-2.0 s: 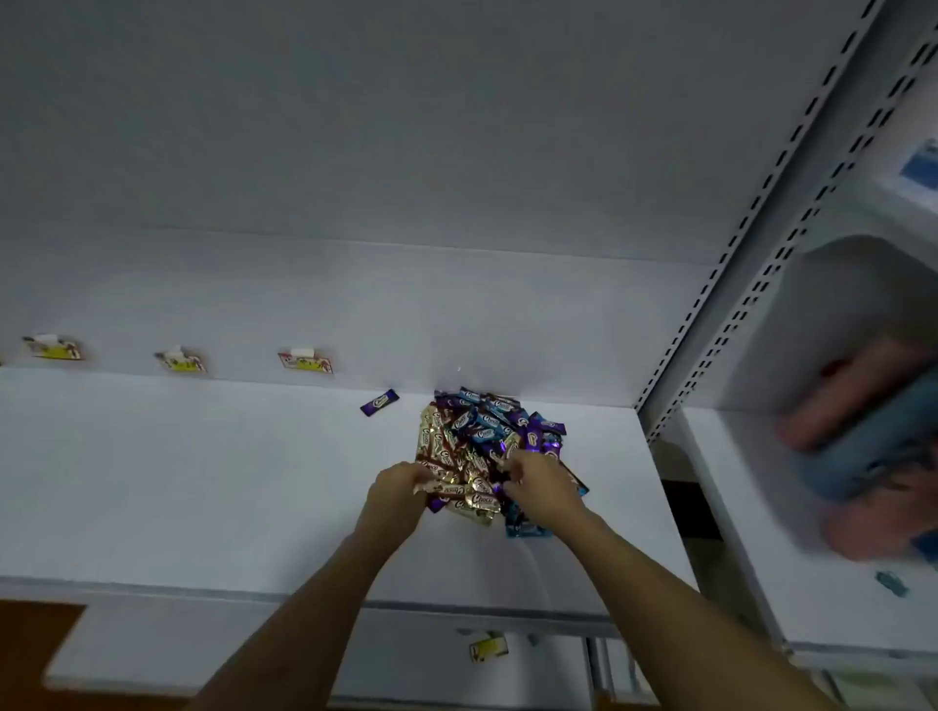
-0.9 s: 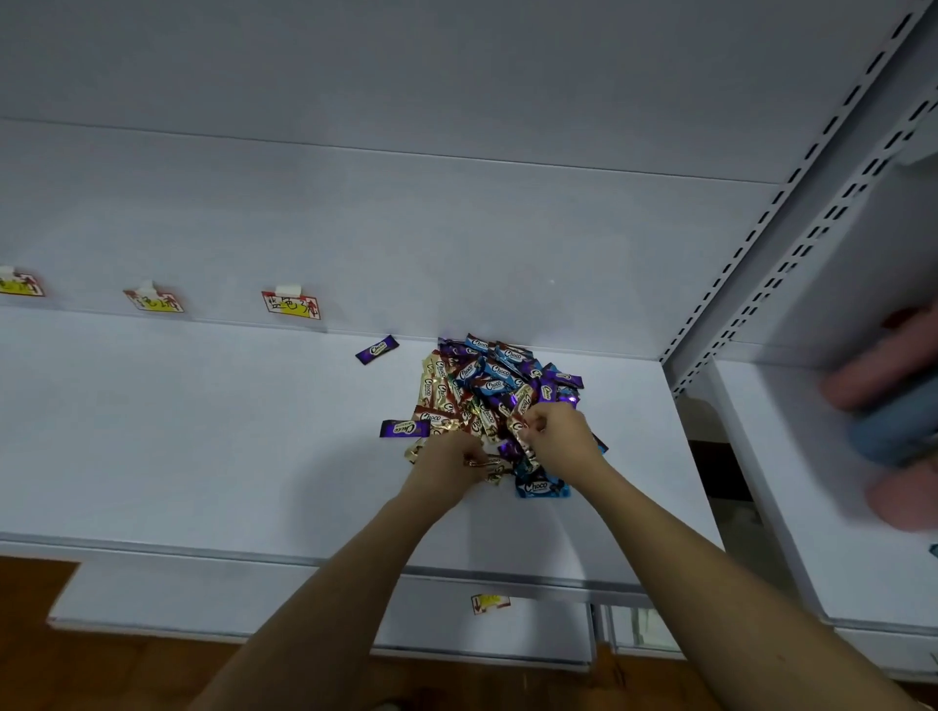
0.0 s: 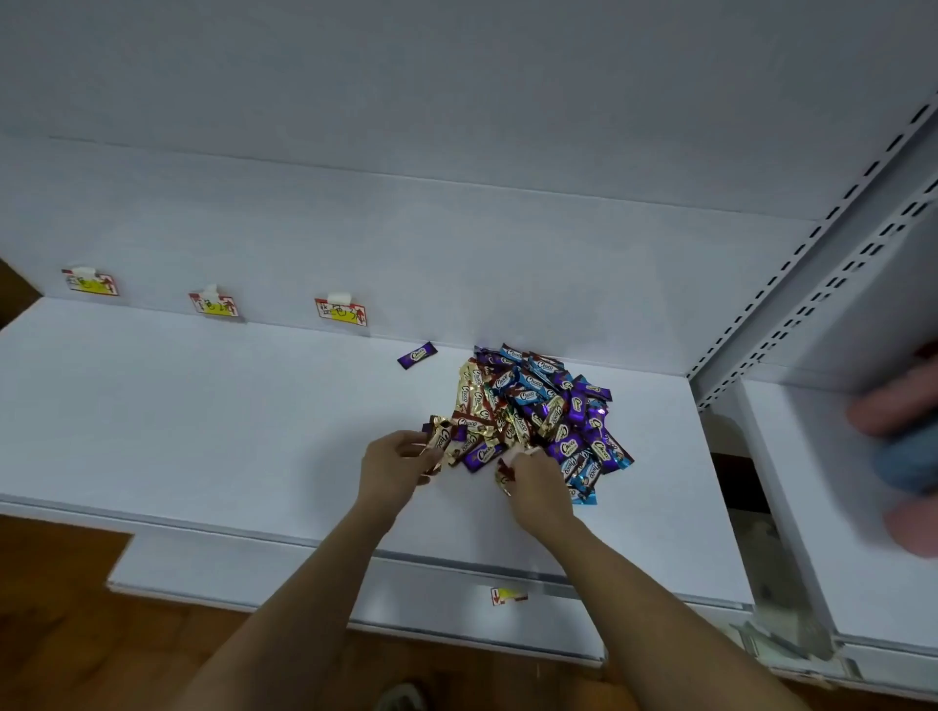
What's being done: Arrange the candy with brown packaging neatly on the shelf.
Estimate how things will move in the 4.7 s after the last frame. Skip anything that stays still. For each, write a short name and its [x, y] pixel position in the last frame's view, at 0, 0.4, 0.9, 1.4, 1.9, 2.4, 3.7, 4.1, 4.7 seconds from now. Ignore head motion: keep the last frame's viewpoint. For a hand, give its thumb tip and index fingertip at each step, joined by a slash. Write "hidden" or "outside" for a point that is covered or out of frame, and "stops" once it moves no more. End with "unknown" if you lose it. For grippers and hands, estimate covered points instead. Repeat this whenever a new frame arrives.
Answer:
bunch of brown and gold candy bars: [437, 440] [369, 356] [137, 275] outside outside outside [82, 326] [72, 324] [72, 324]
bunch of brown and gold candy bars: [511, 462] [452, 371] [220, 249] outside outside outside [93, 331] stops
left hand: [440, 451]/[431, 442] [352, 380]/[341, 356] [37, 285]/[28, 262] outside outside outside [3, 293]/[24, 298] outside outside
right hand: [512, 481]/[515, 465] [457, 381]/[465, 394] [232, 261]/[209, 235] outside outside outside [38, 306]/[58, 306] outside outside

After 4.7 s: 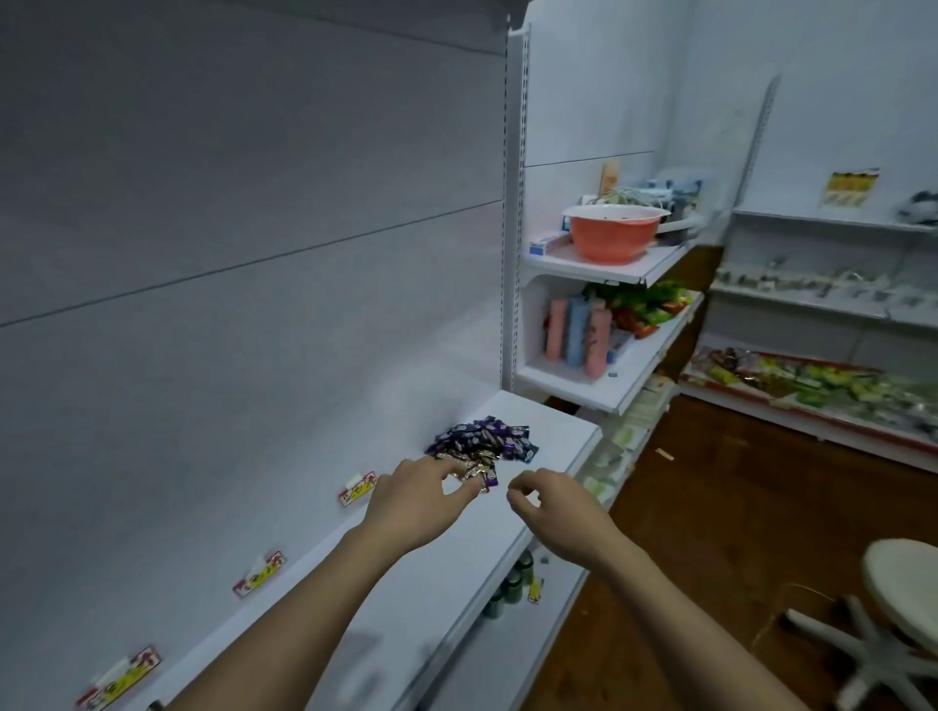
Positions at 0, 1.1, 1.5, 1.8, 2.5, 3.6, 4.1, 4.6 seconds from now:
bunch of brown and gold candy bars: hidden hidden hidden hidden [441, 479] [435, 465] [461, 448] [447, 541]
bunch of brown and gold candy bars: hidden hidden hidden hidden [490, 443] [491, 407] [518, 384] [511, 437]
left hand: [482, 474]/[470, 470] [542, 347]/[528, 355] [513, 399]/[516, 400] [504, 465]/[503, 459] [467, 461]/[465, 462] [451, 432]/[452, 436] [506, 403]/[490, 400] [520, 477]/[497, 481]
right hand: [507, 487]/[504, 491] [561, 345]/[556, 352] [552, 390]/[546, 392] [530, 437]/[532, 434] [488, 449]/[486, 446] [484, 417]/[496, 415] [515, 394]/[504, 391] [510, 447]/[501, 448]

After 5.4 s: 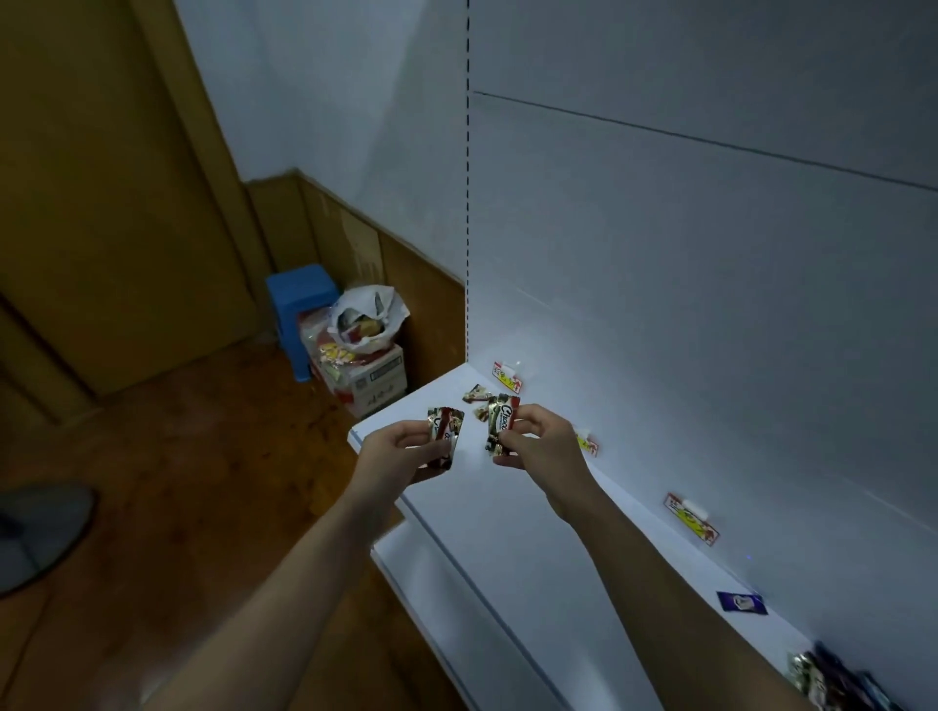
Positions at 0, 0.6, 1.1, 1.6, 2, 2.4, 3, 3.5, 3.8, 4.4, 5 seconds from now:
bunch of brown and gold candy bars: [444, 437] [440, 398] [467, 409] [487, 415] [476, 402] [470, 395] stops
bunch of brown and gold candy bars: [501, 422] [473, 399] [481, 411] [488, 410] stops
left hand: [450, 442]/[443, 432] [421, 389]/[424, 374] [444, 397]/[444, 386] [466, 400]/[466, 388] [467, 375]/[466, 370] [476, 398]/[486, 388] [619, 522]/[632, 509] [663, 674]/[668, 650] [666, 681]/[683, 645] [663, 680]/[682, 648] [664, 682]/[676, 649]
right hand: [502, 433]/[498, 420] [468, 405]/[470, 398] [475, 417]/[476, 409] [491, 411]/[504, 406] [489, 397]/[496, 393] [486, 412]/[501, 415] [618, 575]/[646, 571] [661, 693]/[672, 681] [669, 696]/[674, 688] [674, 698]/[670, 694] [672, 709]/[673, 696]

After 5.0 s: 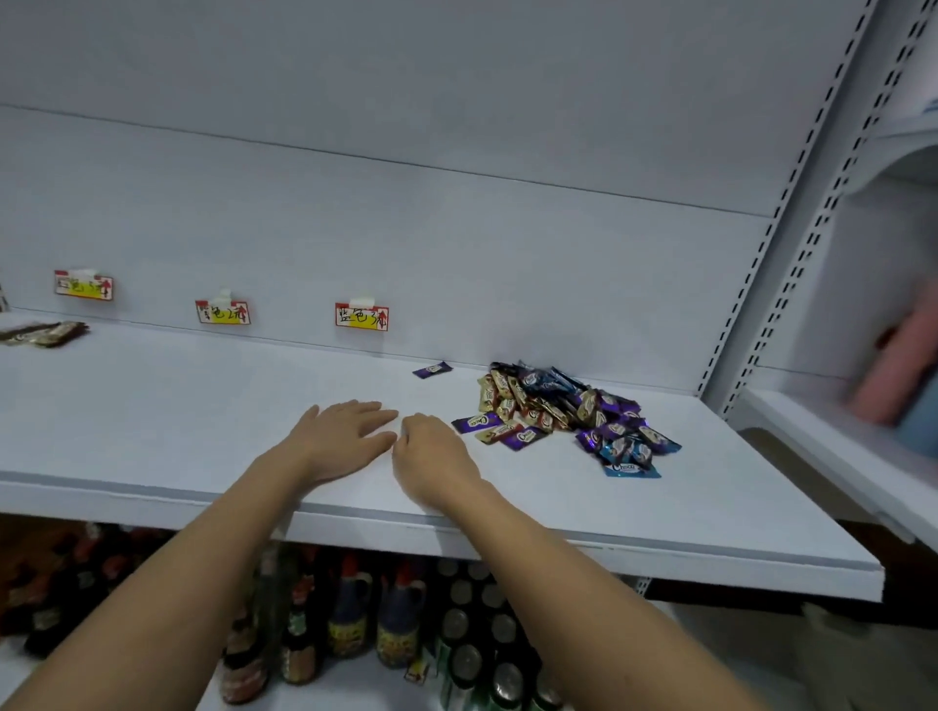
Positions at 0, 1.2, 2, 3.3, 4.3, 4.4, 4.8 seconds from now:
bunch of brown and gold candy bars: hidden [484, 395] [498, 422] [485, 378] [450, 357] [438, 364] [324, 373]
bunch of brown and gold candy bars: hidden [498, 376] [524, 381] [512, 391] [493, 359] [478, 366] [389, 380]
left hand: [393, 428]/[395, 409] [491, 396]/[487, 387] [499, 425]/[498, 416] [488, 380]/[490, 375] [451, 375]/[451, 352] [438, 383]/[440, 359] [330, 388]/[321, 370]
right hand: [408, 438]/[408, 440] [502, 379]/[507, 380] [525, 381]/[526, 380] [509, 407]/[515, 398] [488, 373]/[491, 358] [475, 381]/[473, 366] [390, 392]/[388, 379]

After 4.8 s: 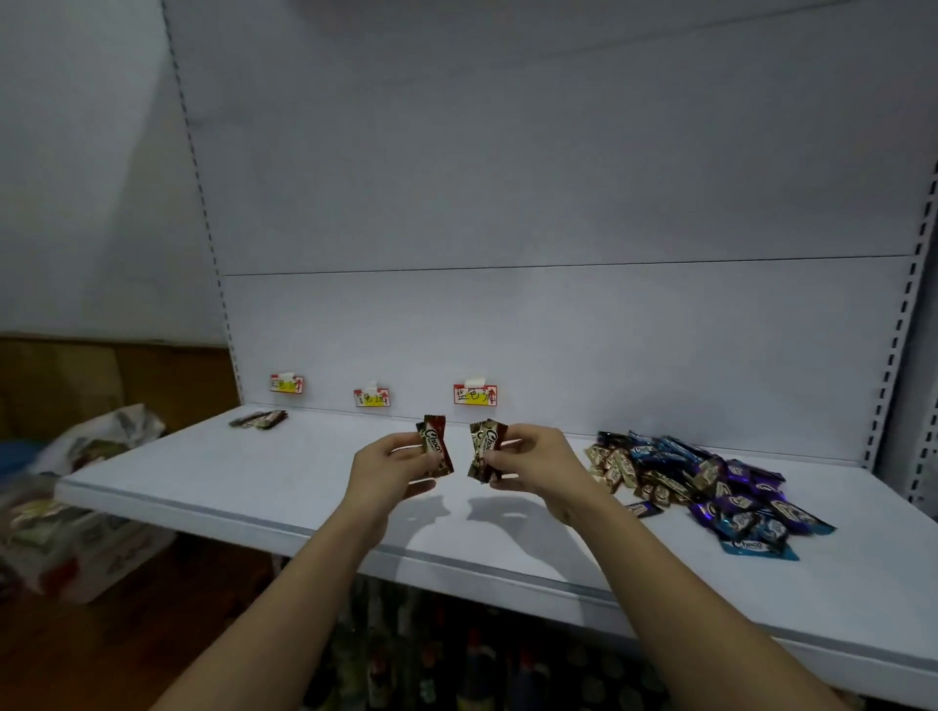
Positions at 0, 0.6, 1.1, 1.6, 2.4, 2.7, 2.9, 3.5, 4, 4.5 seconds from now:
bunch of brown and gold candy bars: [434, 444] [271, 446] [234, 425] [250, 422] hidden hidden hidden hidden hidden hidden
bunch of brown and gold candy bars: [485, 450] [327, 452] [284, 420] stops
bunch of brown and gold candy bars: hidden hidden hidden hidden hidden hidden hidden hidden [651, 465] [597, 432]
bunch of brown and gold candy bars: hidden hidden hidden hidden hidden hidden hidden [694, 474] [694, 428] [661, 456]
left hand: [439, 457]/[432, 442] [273, 458]/[266, 441] [235, 430]/[228, 418] [248, 421]/[240, 410] [403, 413]/[402, 418] [528, 419]/[528, 423] [600, 414]/[603, 411] [670, 478]/[677, 473] [646, 463]/[641, 453] [595, 441]/[593, 437]
right hand: [487, 460]/[486, 449] [329, 460]/[329, 451] [284, 426]/[292, 415] [283, 415]/[295, 403] [413, 412]/[415, 420] [550, 427]/[548, 436] [636, 409]/[630, 413] [697, 473]/[685, 464] [698, 431]/[700, 426] [666, 460]/[660, 453]

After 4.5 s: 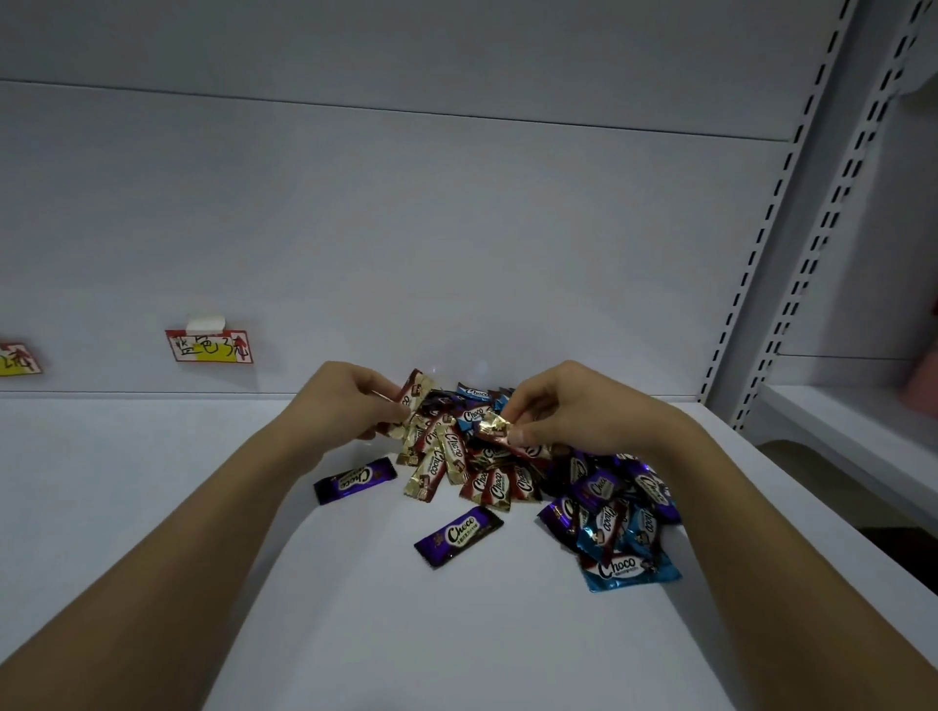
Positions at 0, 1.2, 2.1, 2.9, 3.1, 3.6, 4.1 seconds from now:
bunch of brown and gold candy bars: [410, 397] [442, 464] [377, 406] [370, 409] [365, 417] [143, 420] outside
bunch of brown and gold candy bars: [501, 431] [495, 393] [422, 455] [433, 420] [441, 407] [223, 426] outside
left hand: [407, 412]/[405, 406] [445, 478]/[435, 463] [399, 409]/[390, 396] [383, 420]/[373, 409] [378, 432]/[365, 419] [137, 448]/[150, 425] outside
right hand: [509, 436]/[500, 426] [501, 400]/[494, 392] [422, 477]/[423, 459] [431, 418]/[436, 425] [442, 406]/[447, 412] [249, 446]/[239, 430] outside

